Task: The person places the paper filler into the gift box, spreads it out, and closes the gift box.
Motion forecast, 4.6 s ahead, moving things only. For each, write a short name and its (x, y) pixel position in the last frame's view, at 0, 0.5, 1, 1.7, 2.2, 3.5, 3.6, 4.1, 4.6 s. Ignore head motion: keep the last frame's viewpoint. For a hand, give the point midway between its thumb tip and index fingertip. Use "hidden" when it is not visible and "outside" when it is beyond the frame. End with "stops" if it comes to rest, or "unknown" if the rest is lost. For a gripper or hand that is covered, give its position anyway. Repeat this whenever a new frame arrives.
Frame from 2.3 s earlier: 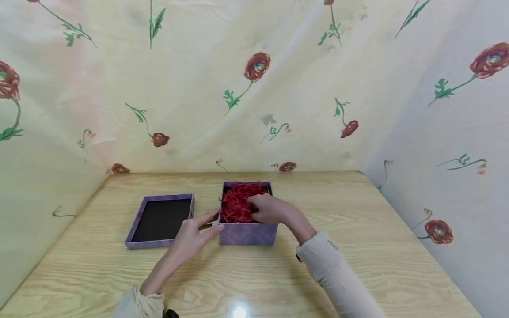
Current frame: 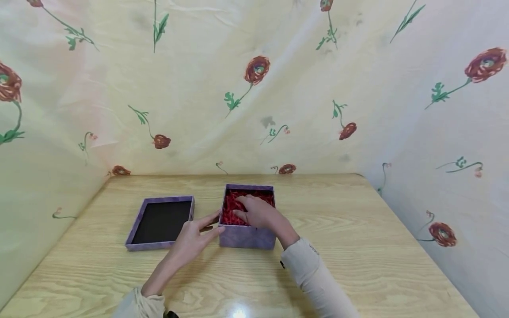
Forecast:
purple gift box lid with ribbon: (161, 223) (161, 223) (161, 223) (161, 223) (161, 223) (162, 222) (162, 221) (159, 217) (153, 203)
left hand: (231, 219) (231, 218) (231, 218) (228, 219) (178, 218) (148, 234) (149, 233) (144, 226) (137, 207)
right hand: (242, 205) (250, 197) (244, 211) (246, 204) (257, 210) (189, 226) (190, 226) (189, 219) (187, 211)

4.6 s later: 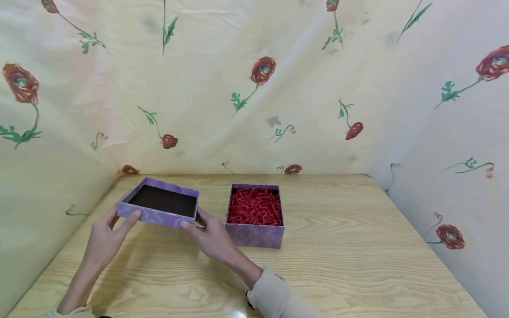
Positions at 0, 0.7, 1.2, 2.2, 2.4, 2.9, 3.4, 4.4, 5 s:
purple gift box lid with ribbon: (161, 202) (195, 180) (233, 194) (254, 205) (255, 209) (255, 203) (254, 199) (253, 195) (252, 195)
left hand: (146, 206) (172, 188) (205, 180) (239, 183) (241, 186) (242, 182) (242, 179) stops
right hand: (194, 210) (242, 190) (278, 178) (289, 184) (289, 187) (288, 183) (287, 180) (285, 179) (283, 180)

